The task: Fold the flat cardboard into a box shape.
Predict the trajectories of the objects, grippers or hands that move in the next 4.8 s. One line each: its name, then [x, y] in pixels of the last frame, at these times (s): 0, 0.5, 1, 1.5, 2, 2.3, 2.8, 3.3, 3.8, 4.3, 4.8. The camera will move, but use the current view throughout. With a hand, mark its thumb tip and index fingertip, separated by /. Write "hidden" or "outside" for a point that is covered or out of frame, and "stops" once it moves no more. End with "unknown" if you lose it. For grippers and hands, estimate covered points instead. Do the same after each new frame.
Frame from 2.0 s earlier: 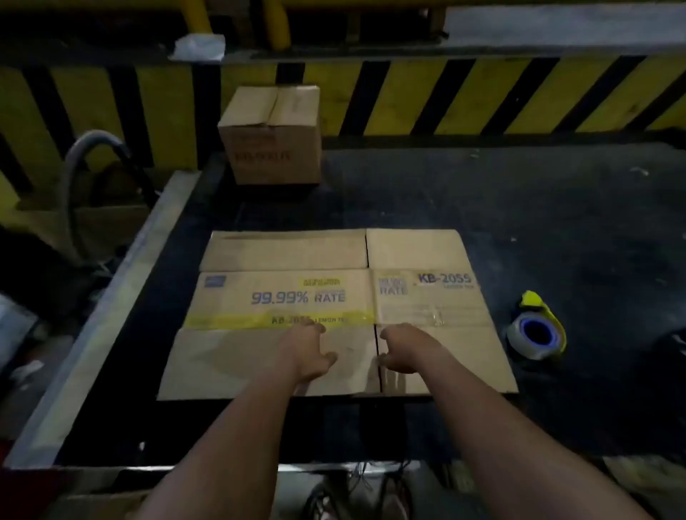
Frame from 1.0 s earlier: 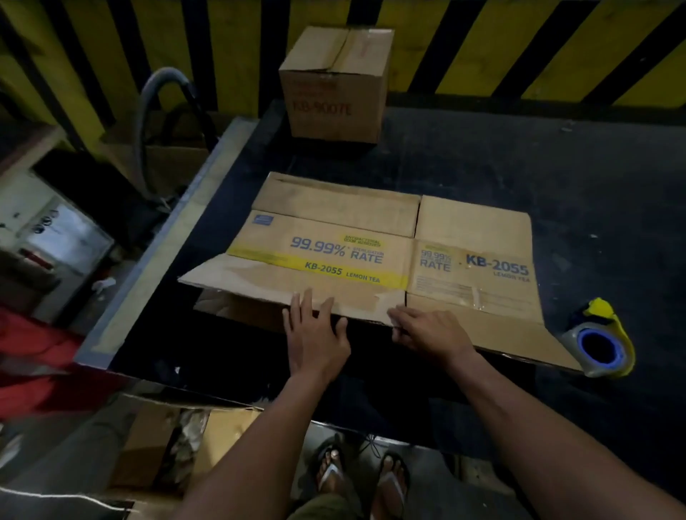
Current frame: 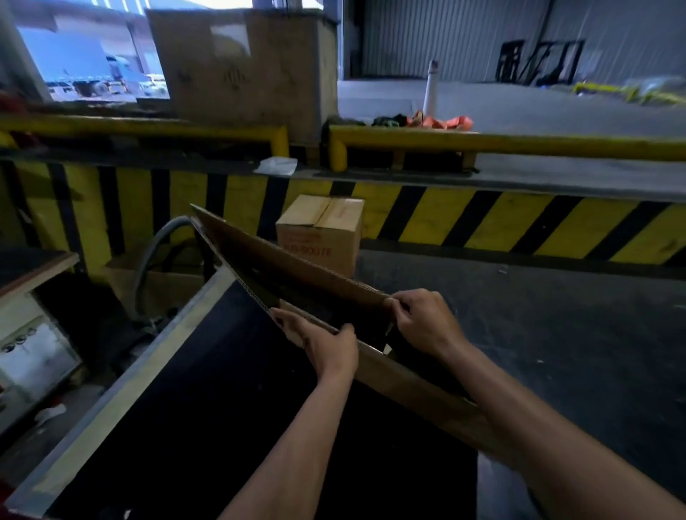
large KB-2055 cardboard box: [348, 327] [390, 317] [389, 329] [384, 319] [381, 323] [383, 318] [374, 320] [368, 312] [366, 316] [372, 317] [374, 322]
left hand: [349, 320]/[274, 304] [324, 249]/[280, 205] [353, 262]/[349, 243] [335, 280]/[337, 253] [309, 249]/[319, 234] [328, 251]/[318, 235] [290, 245]/[288, 228] [292, 264]/[290, 237] [296, 266]/[295, 236] [302, 263]/[292, 221] [311, 266]/[309, 226]
right hand: [390, 297]/[389, 315] [418, 237]/[411, 240] [419, 257]/[420, 270] [438, 250]/[438, 264] [436, 276]/[430, 253] [449, 273]/[444, 232] [459, 280]/[454, 226] [451, 283]/[458, 229] [448, 282]/[449, 223] [423, 262]/[438, 245] [385, 329]/[404, 287]

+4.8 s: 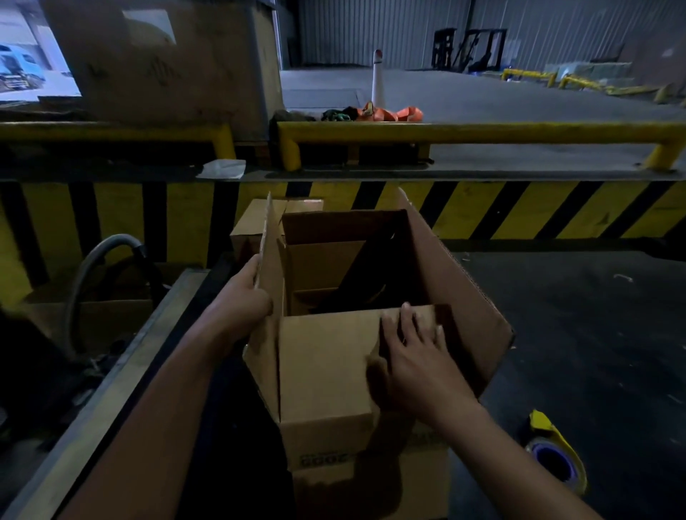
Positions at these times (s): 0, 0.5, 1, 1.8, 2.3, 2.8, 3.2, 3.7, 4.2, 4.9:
large KB-2055 cardboard box: [359, 348] [364, 344] [354, 336] [334, 349] [339, 345] [342, 357] [348, 364] [349, 354] [342, 363] [337, 388]
left hand: [282, 298]/[273, 248] [292, 287]/[270, 237] [287, 295]/[290, 254] [279, 309]/[270, 273] [293, 303]/[285, 271] [308, 317]/[306, 277] [337, 340]/[337, 324] [347, 295]/[340, 276] [333, 302]/[314, 280] [268, 373]/[220, 377]
right hand: [373, 357]/[388, 306] [360, 365]/[370, 333] [335, 248]/[347, 213] [338, 316]/[343, 300] [404, 293]/[415, 264] [361, 329]/[368, 330] [340, 375]/[366, 362] [335, 400]/[401, 393] [352, 411]/[431, 421] [418, 373]/[431, 351]

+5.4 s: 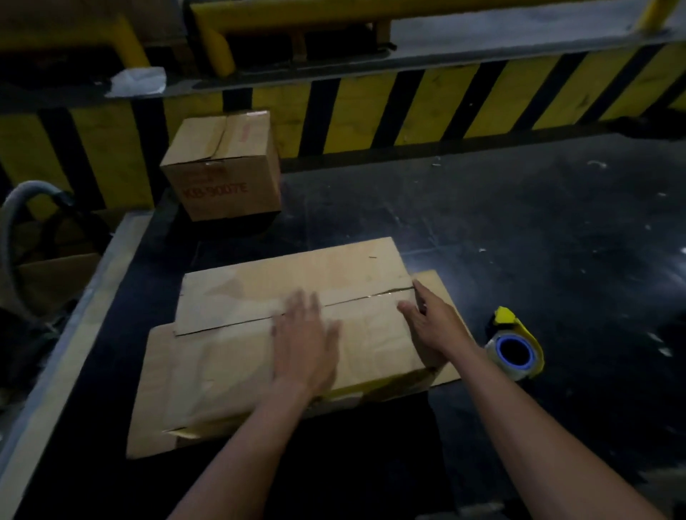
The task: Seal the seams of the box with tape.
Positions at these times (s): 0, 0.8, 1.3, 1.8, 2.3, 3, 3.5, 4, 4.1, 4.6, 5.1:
large KB-2055 cardboard box: [300, 332] [310, 329] [313, 326] [295, 334] [286, 339] [283, 330] stops
yellow and blue tape dispenser: [513, 346] [511, 340] [502, 346] [448, 286] [274, 296] [216, 302] [199, 307] [217, 309] [218, 312] [225, 310] [232, 313]
left hand: [334, 316]/[309, 289] [410, 319]/[380, 289] [410, 319]/[380, 290] [358, 318]/[342, 293] [221, 331]/[212, 311] [180, 287]/[195, 298] [175, 310]/[180, 306] [164, 322]/[159, 310] [164, 324]/[156, 308] [154, 331]/[150, 312] [173, 337]/[161, 325]
right hand: [401, 301]/[406, 284] [490, 360]/[530, 343] [508, 334]/[507, 323] [450, 280]/[452, 253] [261, 298]/[270, 259] [208, 309]/[210, 268] [191, 318]/[191, 280] [209, 318]/[207, 283] [210, 321]/[207, 286] [215, 321]/[210, 288] [225, 320]/[216, 291]

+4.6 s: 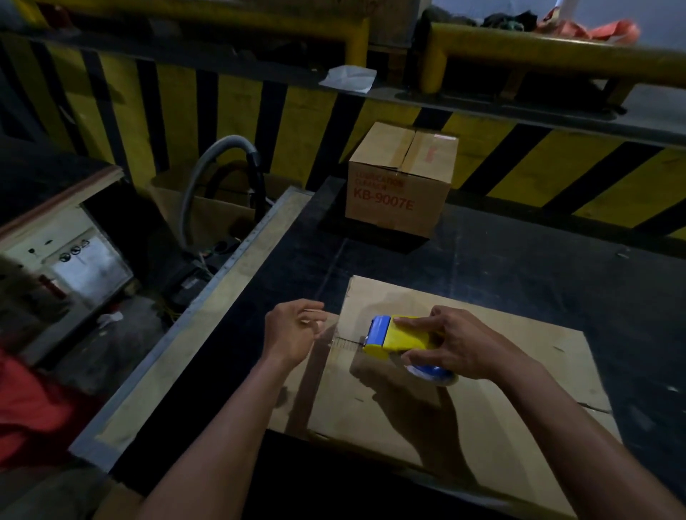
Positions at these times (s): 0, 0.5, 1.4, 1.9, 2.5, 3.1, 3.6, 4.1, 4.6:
yellow and blue tape dispenser: [407, 344] [411, 349] [409, 348] [406, 352] [405, 352] [416, 354] [414, 356] [448, 365] [454, 363]
left hand: [319, 323]/[322, 303] [330, 335]/[323, 319] [328, 330]/[327, 319] [336, 335]/[342, 336] [347, 332]/[347, 330] [348, 333]/[345, 321] [367, 349]/[363, 322] [373, 354]/[365, 323] [402, 367]/[394, 335]
right hand: [402, 354]/[395, 312] [407, 356]/[399, 317] [402, 353]/[398, 315] [399, 354]/[393, 316] [395, 353]/[388, 314] [412, 361]/[400, 319] [409, 356]/[400, 317] [446, 364]/[434, 325] [454, 363]/[442, 323]

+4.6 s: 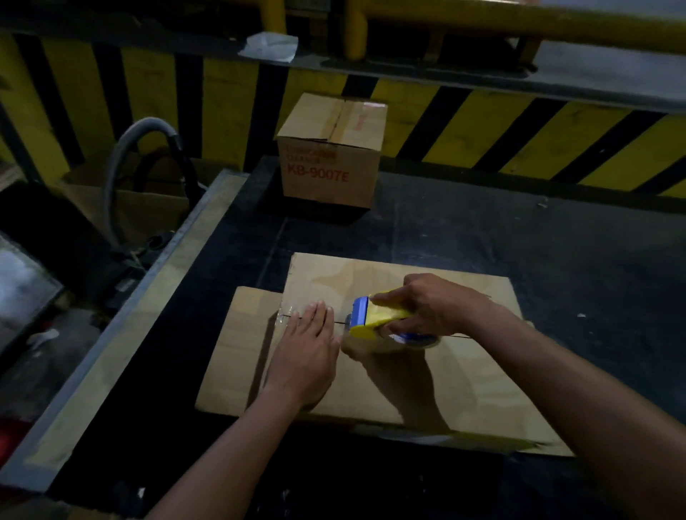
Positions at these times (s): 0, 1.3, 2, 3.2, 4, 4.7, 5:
yellow and blue tape dispenser: [384, 322] [435, 333] [468, 336] [510, 344] [549, 347] [572, 344] [570, 349]
left hand: [338, 334]/[330, 305] [377, 332]/[365, 302] [389, 334]/[378, 305] [436, 338]/[424, 307] [452, 345]/[443, 314] [488, 347]/[479, 315] [502, 341]/[489, 310]
right hand: [382, 322]/[371, 286] [426, 333]/[415, 296] [464, 338]/[448, 300] [505, 342]/[484, 306] [549, 350]/[523, 311] [573, 343]/[545, 306] [570, 351]/[546, 312]

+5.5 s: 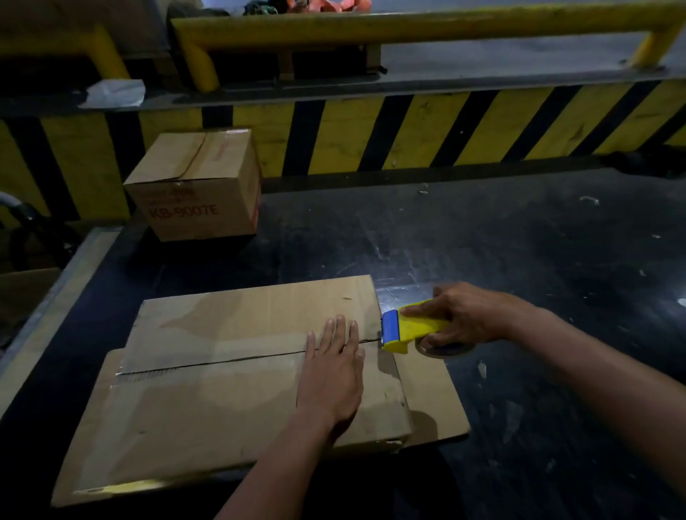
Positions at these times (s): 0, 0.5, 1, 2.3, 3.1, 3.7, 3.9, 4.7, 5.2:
large KB-2055 cardboard box: [257, 373] [257, 373] [257, 373] [262, 372] [244, 395] [278, 379] stops
yellow and blue tape dispenser: [418, 330] [423, 324] [428, 331] [430, 335] [360, 351] [348, 312] [339, 304] [345, 300] [354, 300]
left hand: [358, 348]/[353, 318] [360, 343]/[354, 313] [378, 349]/[380, 318] [346, 341]/[345, 313] [313, 346]/[320, 326] [344, 286]/[354, 291] [340, 288]/[350, 291] [335, 270]/[340, 271] [348, 268]/[350, 268]
right hand: [418, 336]/[397, 300] [426, 329]/[403, 297] [432, 339]/[409, 304] [421, 330]/[427, 299] [352, 354]/[371, 316] [343, 324]/[369, 283] [337, 321]/[357, 278] [335, 316]/[357, 275] [344, 307]/[371, 274]

